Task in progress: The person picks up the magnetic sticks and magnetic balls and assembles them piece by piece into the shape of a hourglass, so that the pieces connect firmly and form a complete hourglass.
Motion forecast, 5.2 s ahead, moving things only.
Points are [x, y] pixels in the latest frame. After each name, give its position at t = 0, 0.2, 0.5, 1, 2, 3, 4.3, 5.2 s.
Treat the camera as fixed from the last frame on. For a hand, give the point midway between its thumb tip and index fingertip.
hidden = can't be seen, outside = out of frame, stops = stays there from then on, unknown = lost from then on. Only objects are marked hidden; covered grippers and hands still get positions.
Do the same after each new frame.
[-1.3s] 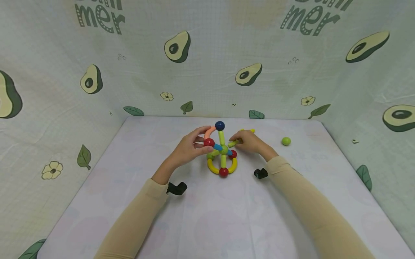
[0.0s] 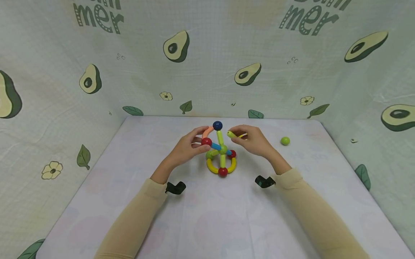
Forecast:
light green straight magnetic stick: [231, 135] [229, 135] [227, 135] [224, 139] stops
light green magnetic ball: [285, 141] [285, 141] [285, 141] [285, 141] [285, 141] hidden [282, 140] [233, 128]
right hand: [232, 136] [230, 137] [229, 138] [225, 140] [224, 140] [254, 132] [284, 139] [235, 131]

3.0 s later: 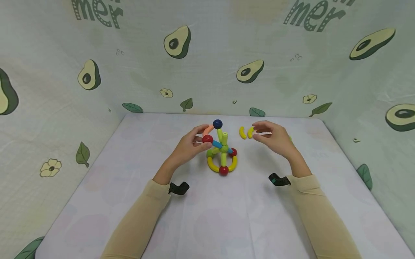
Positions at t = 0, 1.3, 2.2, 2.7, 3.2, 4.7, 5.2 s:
light green magnetic ball: hidden [284, 139] [235, 127] [224, 130] stops
right hand: [256, 131] [286, 138] [237, 130] [225, 132] [225, 131] [251, 134] [254, 137]

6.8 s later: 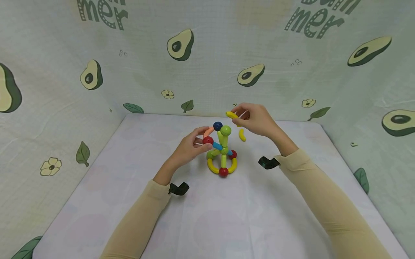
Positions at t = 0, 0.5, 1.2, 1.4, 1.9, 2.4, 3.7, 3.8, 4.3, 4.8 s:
light green straight magnetic stick: [225, 142] [225, 142] [229, 141] [229, 141] [232, 142] [232, 143] [234, 144] [234, 144] [233, 143] [232, 141]
light green magnetic ball: [226, 130] [227, 130] [234, 131] [236, 131] [241, 132] [242, 134] [245, 135] [244, 134] [241, 132] [238, 129]
yellow curved magnetic stick: [233, 116] [221, 113] [227, 114] [229, 115] [231, 119] [231, 123] [234, 126] [234, 126] [231, 125] [226, 124]
right hand: [234, 118] [222, 115] [228, 116] [229, 117] [232, 120] [231, 124] [237, 129] [237, 130] [236, 129] [232, 127]

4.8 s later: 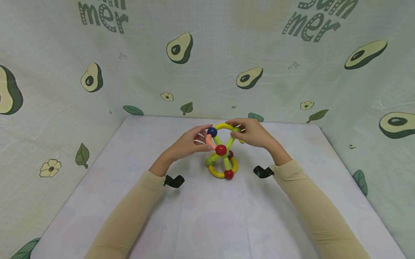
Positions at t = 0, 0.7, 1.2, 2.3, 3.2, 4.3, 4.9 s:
yellow curved magnetic stick: [224, 126] [220, 126] [219, 126] stops
yellow curved magnetic stick: [242, 141] hidden hidden [241, 137] [246, 142] [241, 130] [239, 136]
right hand: [230, 129] [225, 128] [226, 129] [242, 138] [248, 144] [243, 132] [238, 132]

